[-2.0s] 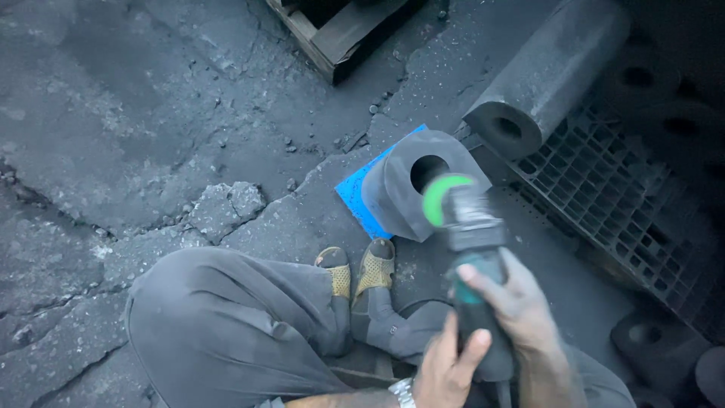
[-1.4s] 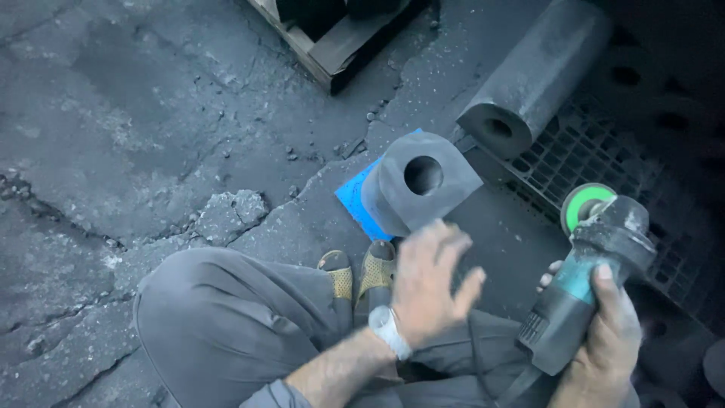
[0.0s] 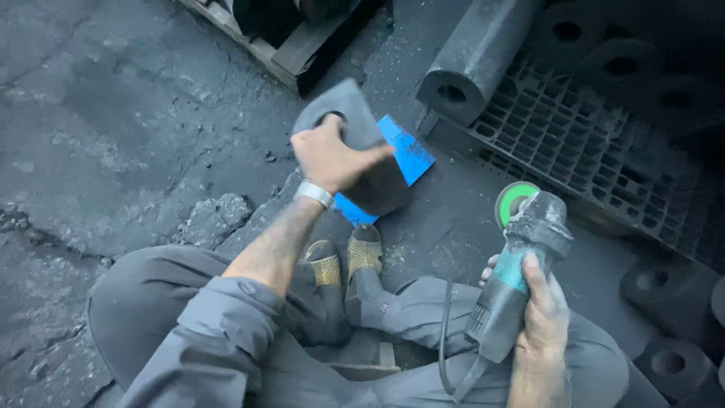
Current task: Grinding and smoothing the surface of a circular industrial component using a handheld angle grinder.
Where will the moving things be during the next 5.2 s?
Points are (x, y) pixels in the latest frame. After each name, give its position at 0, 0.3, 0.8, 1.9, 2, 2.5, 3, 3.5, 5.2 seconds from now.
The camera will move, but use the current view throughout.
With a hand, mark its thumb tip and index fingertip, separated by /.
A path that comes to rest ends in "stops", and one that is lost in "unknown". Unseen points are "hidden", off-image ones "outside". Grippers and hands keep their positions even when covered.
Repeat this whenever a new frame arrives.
angle grinder with green disc: (517, 270) (512, 274) (415, 239) (342, 207) (366, 208) (381, 206) (439, 204) (559, 249) hidden
dark D-shaped block with bore: (353, 153) (375, 186) (373, 183) (367, 167) (367, 167) (367, 167) (367, 167) (377, 174) (317, 168)
left hand: (394, 162)/(350, 136) (329, 165)/(327, 155) (316, 203)/(313, 203) (330, 230)/(346, 242) (353, 227)/(364, 242) (372, 229)/(383, 244) (427, 217)/(422, 233) (409, 203)/(395, 171) (312, 140)/(277, 145)
right hand: (532, 257)/(513, 250) (517, 266)/(499, 258) (398, 238)/(404, 235) (330, 193)/(333, 200) (357, 193)/(357, 202) (371, 195)/(371, 200) (442, 187)/(432, 195) (579, 233)/(548, 232) unknown

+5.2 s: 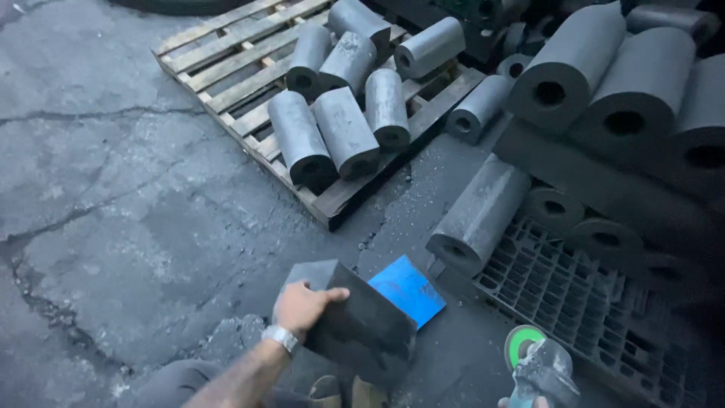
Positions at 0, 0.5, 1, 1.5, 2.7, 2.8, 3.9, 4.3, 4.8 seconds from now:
angle grinder with green disc: hidden hidden hidden (516, 387) (456, 386) (452, 378) (342, 352) stops
dark D-shaped block with bore: (349, 321) (374, 84) (375, 76) (375, 76) hidden hidden hidden hidden hidden
dark D-shaped block with bore: hidden hidden hidden outside outside outside (476, 340) (427, 316) (411, 316)
left hand: (345, 294)/(314, 292) (333, 77)/(320, 92) (379, 244)/(373, 250) outside outside outside outside/(355, 387) stops

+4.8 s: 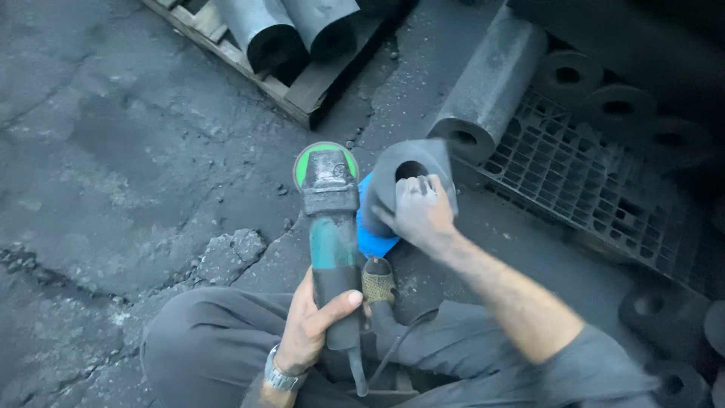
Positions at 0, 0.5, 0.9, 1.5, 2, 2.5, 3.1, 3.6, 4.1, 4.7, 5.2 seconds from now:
angle grinder with green disc: (333, 238) (335, 238) (342, 239) (454, 287) (448, 288) (441, 280) (429, 273) (420, 270) (421, 265) (467, 284) (460, 277)
left hand: (354, 294)/(352, 270) (355, 292)/(354, 266) (361, 297)/(359, 270) (469, 358)/(455, 302) (442, 311)/(450, 316) (428, 298)/(445, 309) (417, 292)/(441, 298) (406, 294)/(433, 301) (404, 286)/(432, 290) (454, 303)/(466, 312) (445, 294)/(461, 312)
right hand: (377, 210)/(404, 194) (413, 245)/(423, 206) (384, 228)/(411, 199) (471, 282)/(443, 270) (462, 276)/(436, 278) (448, 264)/(429, 268) (433, 260)/(420, 267) (423, 260)/(413, 267) (421, 253)/(413, 259) (472, 270)/(453, 276) (462, 261)/(446, 266)

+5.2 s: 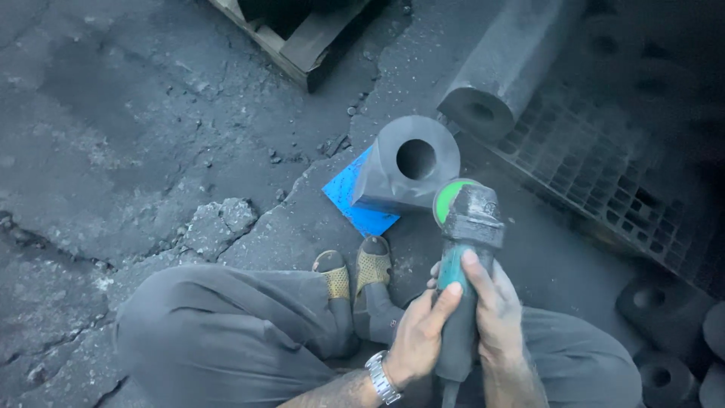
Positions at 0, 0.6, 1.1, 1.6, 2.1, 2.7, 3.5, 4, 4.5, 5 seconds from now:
angle grinder with green disc: (464, 270) (445, 250) (440, 252) (436, 256) (452, 273) (551, 296) (507, 287) (492, 270) (487, 277) (466, 290)
dark D-shaped block with bore: (408, 164) (408, 164) (408, 164) (408, 164) (408, 164) (416, 165) (422, 177) stops
left hand: (449, 287)/(461, 305) (438, 271)/(455, 285) (431, 274)/(449, 282) (427, 283)/(449, 291) (445, 296)/(461, 299) (462, 212)/(427, 171) (413, 244)/(420, 212) (490, 304)/(494, 289) (484, 325)/(476, 289) (468, 329)/(466, 290)
right hand: (469, 253)/(450, 257) (450, 237)/(435, 240) (446, 241)/(431, 244) (441, 248)/(428, 252) (459, 261)/(443, 264) (586, 297)/(538, 275) (533, 276)/(493, 267) (504, 259)/(477, 264) (489, 271)/(473, 268) (466, 284)/(457, 278)

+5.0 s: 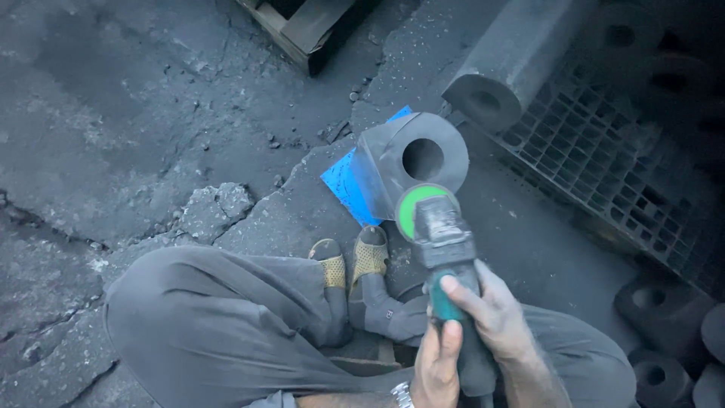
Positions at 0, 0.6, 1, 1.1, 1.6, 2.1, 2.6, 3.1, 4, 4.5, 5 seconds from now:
angle grinder with green disc: (451, 286) (461, 278) (455, 282) (443, 280) (457, 291) (457, 297) (440, 281) (449, 267) (453, 265) (509, 291) (490, 288)
left hand: (452, 325)/(451, 285) (452, 315)/(457, 281) (448, 319)/(451, 289) (441, 316)/(448, 288) (446, 338)/(443, 299) (447, 334)/(444, 301) (434, 320)/(443, 285) (441, 299)/(453, 277) (442, 299)/(450, 277) (440, 255)/(413, 213) (398, 226)/(408, 177)
right hand: (451, 280)/(443, 273) (458, 269)/(446, 271) (453, 274)/(442, 271) (443, 272)/(436, 267) (459, 287)/(448, 283) (458, 289)/(445, 287) (439, 273)/(430, 274) (451, 255)/(439, 260) (458, 256)/(442, 257) (524, 287)/(498, 263) (506, 283)/(477, 268)

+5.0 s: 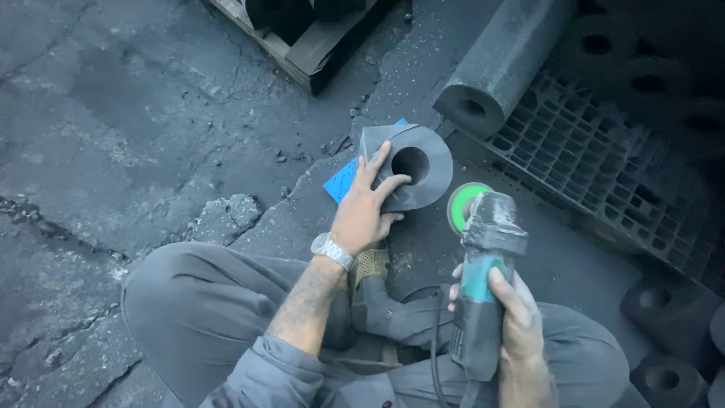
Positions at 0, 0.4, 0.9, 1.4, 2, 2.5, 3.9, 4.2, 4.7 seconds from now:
angle grinder with green disc: (485, 278) (479, 260) (474, 271) (478, 276) (448, 266) (441, 256) (459, 269) (433, 264) (435, 270)
left hand: (399, 222)/(406, 176) (462, 297)/(462, 292) (464, 322)/(476, 313) (465, 323)/(476, 316) (441, 300)/(461, 309) (435, 290)/(458, 299) (443, 295)/(459, 301) (423, 301)/(449, 297) (426, 327)/(436, 311)
right hand: (498, 272)/(473, 260) (484, 253)/(466, 253) (473, 264)/(460, 263) (474, 274)/(461, 271) (448, 262)/(440, 259) (443, 253)/(435, 254) (460, 260)/(447, 259) (431, 263)/(427, 259) (427, 266)/(422, 264)

